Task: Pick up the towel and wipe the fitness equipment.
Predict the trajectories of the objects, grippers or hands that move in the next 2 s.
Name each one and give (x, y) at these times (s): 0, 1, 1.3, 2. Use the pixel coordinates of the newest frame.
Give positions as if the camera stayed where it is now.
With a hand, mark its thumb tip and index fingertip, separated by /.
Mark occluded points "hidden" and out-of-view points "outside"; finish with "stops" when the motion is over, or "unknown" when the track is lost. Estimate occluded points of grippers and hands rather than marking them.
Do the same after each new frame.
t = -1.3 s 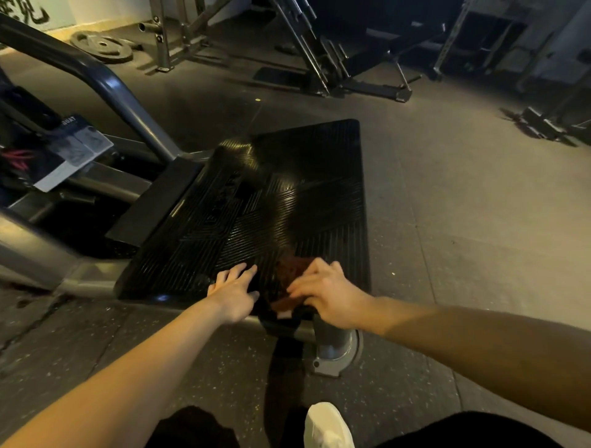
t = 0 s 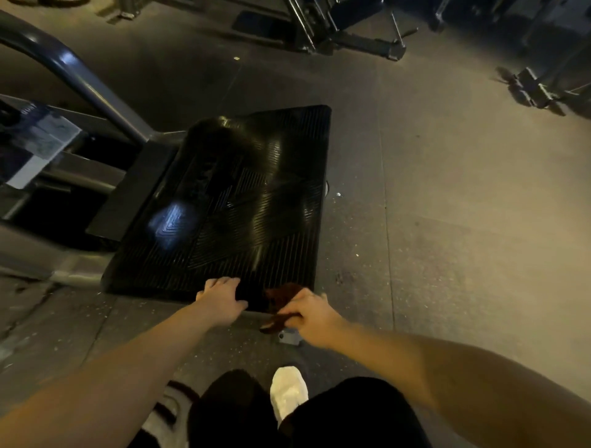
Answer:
dark reddish-brown towel: (281, 304) (549, 210) hidden hidden
right hand: (288, 316)/(277, 313) (529, 176)/(407, 145) unknown

